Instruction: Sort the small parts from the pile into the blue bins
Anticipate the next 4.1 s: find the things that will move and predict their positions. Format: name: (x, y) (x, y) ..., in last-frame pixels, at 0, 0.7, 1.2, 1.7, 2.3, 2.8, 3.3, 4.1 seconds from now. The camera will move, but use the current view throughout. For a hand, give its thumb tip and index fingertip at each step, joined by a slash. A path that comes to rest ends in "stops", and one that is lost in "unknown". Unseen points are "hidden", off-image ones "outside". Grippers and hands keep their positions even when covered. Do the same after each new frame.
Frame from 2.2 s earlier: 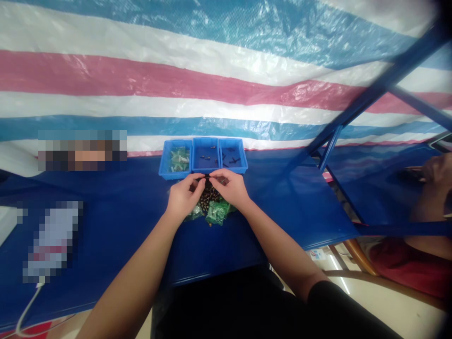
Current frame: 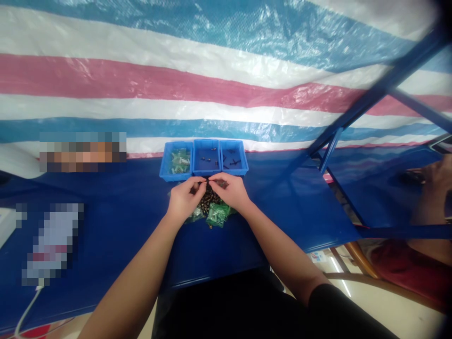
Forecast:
small black part: (208, 180) (207, 179) (208, 177) (208, 177) (208, 177) (208, 177) (215, 174) (209, 177)
right hand: (212, 182)/(209, 179) (210, 184)/(207, 182) (211, 181)/(208, 179) (211, 180)/(209, 177) (212, 180)/(210, 178) (212, 179)/(212, 176) (217, 174)/(216, 172) (213, 178)/(212, 177)

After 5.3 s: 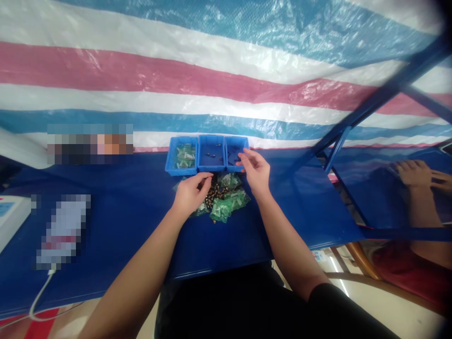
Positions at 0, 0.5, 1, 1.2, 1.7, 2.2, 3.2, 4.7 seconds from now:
small black part: hidden hidden hidden (213, 192) (213, 183) (213, 176) stops
right hand: (243, 157)/(244, 150) (226, 175)/(223, 173) (220, 188)/(216, 187) (217, 193)/(215, 192) (216, 186)/(213, 187) (215, 178)/(215, 178) (216, 176)/(216, 177) (215, 178)/(214, 174)

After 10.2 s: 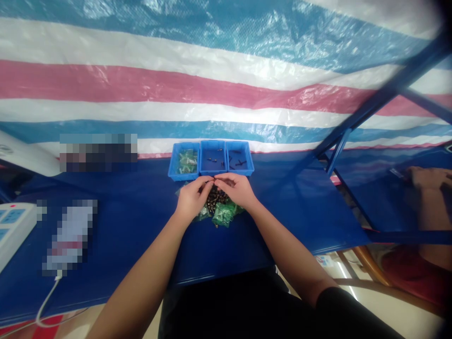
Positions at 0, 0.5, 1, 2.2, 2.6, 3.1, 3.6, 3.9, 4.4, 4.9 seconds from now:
left hand: (211, 184)/(212, 180) (212, 184)/(212, 180) (211, 184)/(212, 180) (212, 184)/(213, 180) (212, 185)/(213, 180) (214, 187)/(214, 181) (210, 184)/(212, 183) (206, 181)/(207, 174) (198, 177)/(200, 175) (205, 180)/(206, 178)
right hand: (216, 183)/(214, 178) (216, 184)/(215, 178) (216, 184)/(215, 178) (215, 184)/(214, 179) (216, 184)/(216, 178) (217, 185)/(215, 180) (217, 183)/(215, 177) (222, 178)/(221, 162) (219, 188)/(213, 183) (216, 186)/(211, 185)

